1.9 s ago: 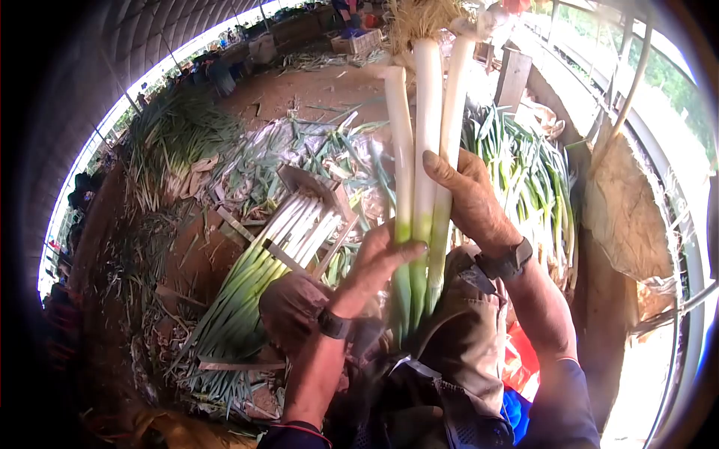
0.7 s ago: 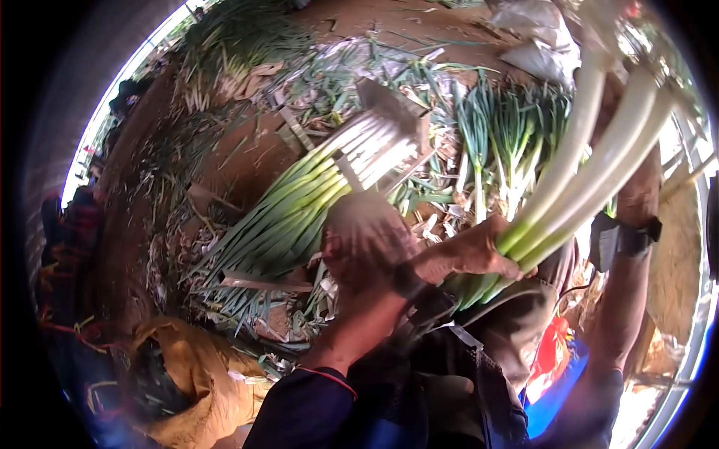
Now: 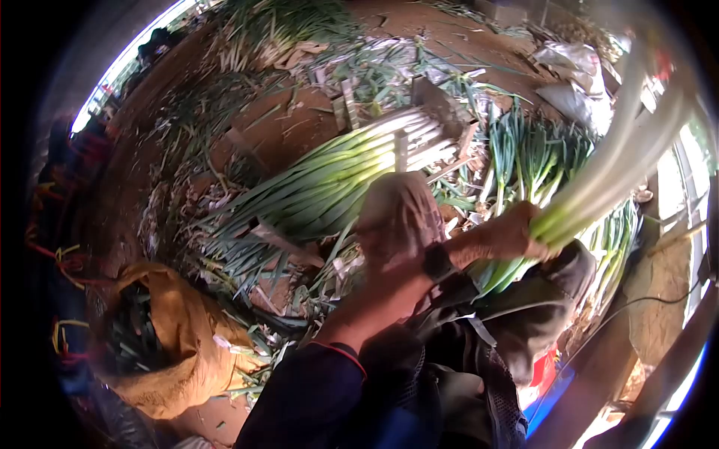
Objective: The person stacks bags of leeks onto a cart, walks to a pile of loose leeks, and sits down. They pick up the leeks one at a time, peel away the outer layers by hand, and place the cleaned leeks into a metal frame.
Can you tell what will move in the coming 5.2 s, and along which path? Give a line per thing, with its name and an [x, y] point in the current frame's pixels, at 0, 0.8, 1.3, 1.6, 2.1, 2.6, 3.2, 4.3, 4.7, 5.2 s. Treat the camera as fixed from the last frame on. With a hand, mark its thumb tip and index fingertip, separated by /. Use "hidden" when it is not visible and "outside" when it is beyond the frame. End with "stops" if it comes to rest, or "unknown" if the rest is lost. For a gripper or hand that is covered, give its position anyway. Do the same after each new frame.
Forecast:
bunch of leeks: [467, 162] [191, 61] [346, 132] [357, 129] [344, 128] [351, 123] [351, 123] [351, 123] [351, 123] hidden
bunch of leeks: hidden hidden hidden hidden hidden [533, 195] [529, 199] [502, 155] [502, 155] [541, 154]

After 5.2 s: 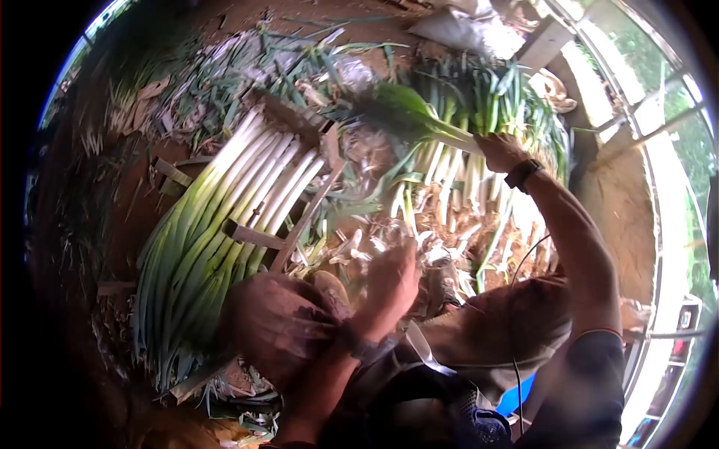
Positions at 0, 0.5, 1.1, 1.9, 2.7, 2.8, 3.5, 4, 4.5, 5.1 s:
bunch of leeks: [436, 128] [493, 344] [482, 324] [473, 337] [570, 365] [565, 337] [395, 345] hidden hidden hidden
left hand: [418, 264]/[411, 247] [506, 328]/[532, 297] [459, 348]/[482, 296] [443, 335]/[462, 284] [594, 356]/[630, 288] [589, 331]/[604, 219] [502, 355]/[524, 308] unknown
right hand: [488, 149]/[480, 142] [567, 355]/[562, 338] [589, 300]/[584, 223] [650, 276]/[625, 226] [661, 407]/[652, 372] [670, 382]/[671, 323] unknown

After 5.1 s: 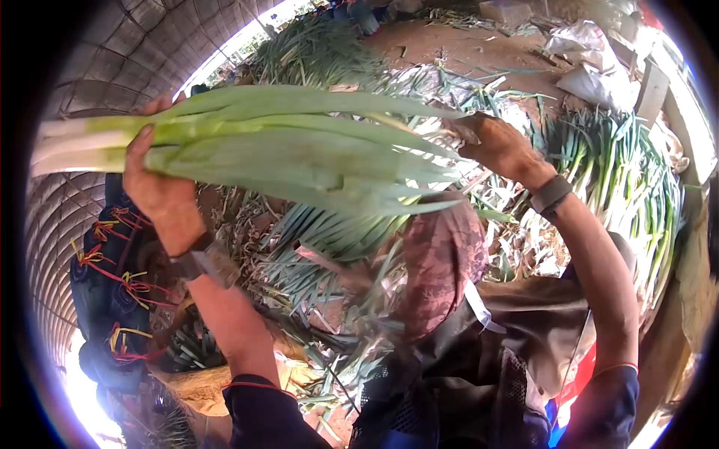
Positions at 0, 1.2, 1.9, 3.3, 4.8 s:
bunch of leeks: [163, 140] [371, 166] [395, 156] [402, 155] [402, 155]
bunch of leeks: hidden hidden hidden [559, 175] [600, 179]
left hand: [144, 128]/[156, 100] [357, 180]/[357, 169] [409, 178]/[409, 153] stops
right hand: [464, 147]/[463, 125] [466, 176]/[466, 179] [488, 253]/[486, 250] [540, 203]/[541, 210] [602, 207]/[609, 214]

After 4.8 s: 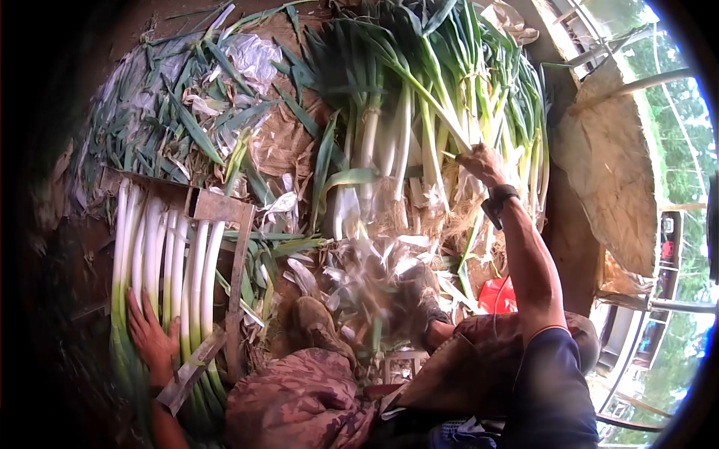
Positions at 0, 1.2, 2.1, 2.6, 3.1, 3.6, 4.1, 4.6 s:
bunch of leeks: [438, 110] [395, 117] [474, 241] [543, 431] [484, 434] [442, 440] outside outside
left hand: [171, 317]/[138, 286] [170, 317]/[139, 286] [168, 430]/[128, 400] [545, 428]/[574, 431] outside/[532, 440] outside/[496, 432] outside outside
right hand: [455, 156]/[467, 158] [424, 163]/[437, 135] [585, 264]/[579, 257] outside unknown

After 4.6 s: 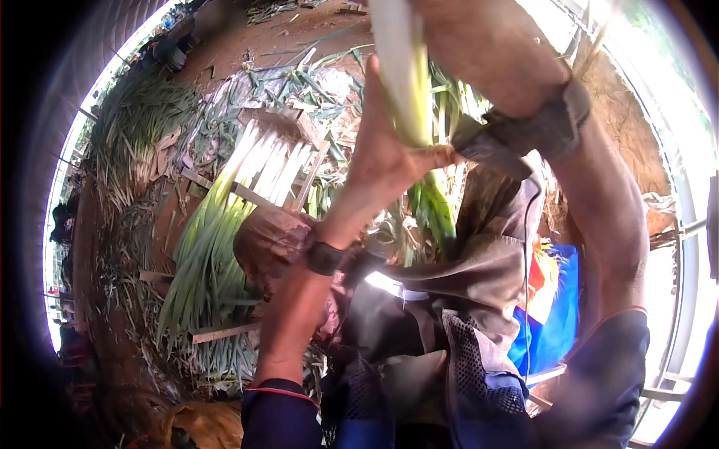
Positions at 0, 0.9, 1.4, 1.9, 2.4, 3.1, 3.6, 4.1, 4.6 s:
bunch of leeks: [416, 123] [57, 247] [180, 238] [215, 195] [227, 180] stops
bunch of leeks: hidden hidden hidden hidden [367, 98] [391, 98] [350, 96] [366, 91] [366, 101]
right hand: outside [229, 31]/[202, 23] [315, 170]/[321, 171] [241, 174]/[238, 157] [235, 179]/[237, 158] [399, 131]/[407, 126] [349, 161]/[354, 159] [381, 132]/[388, 133] [373, 151]/[374, 154]

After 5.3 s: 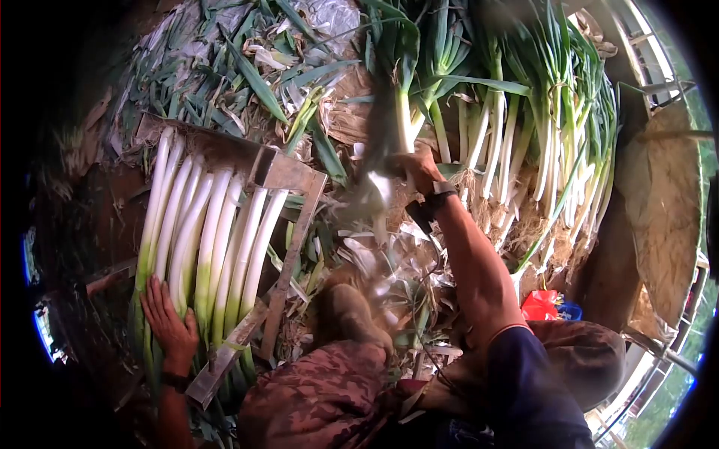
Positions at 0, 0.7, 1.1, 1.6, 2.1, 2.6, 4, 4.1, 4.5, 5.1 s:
bunch of leeks: [406, 103] [397, 109] [413, 120] [484, 103] [459, 150] [541, 241] hidden hidden hidden hidden
right hand: [391, 152]/[392, 157] [367, 206]/[374, 203] [397, 193]/[398, 194] [480, 154]/[495, 136] [439, 210]/[442, 193] [543, 235]/[550, 225] [466, 443]/[460, 441] [465, 438]/[459, 434] unknown

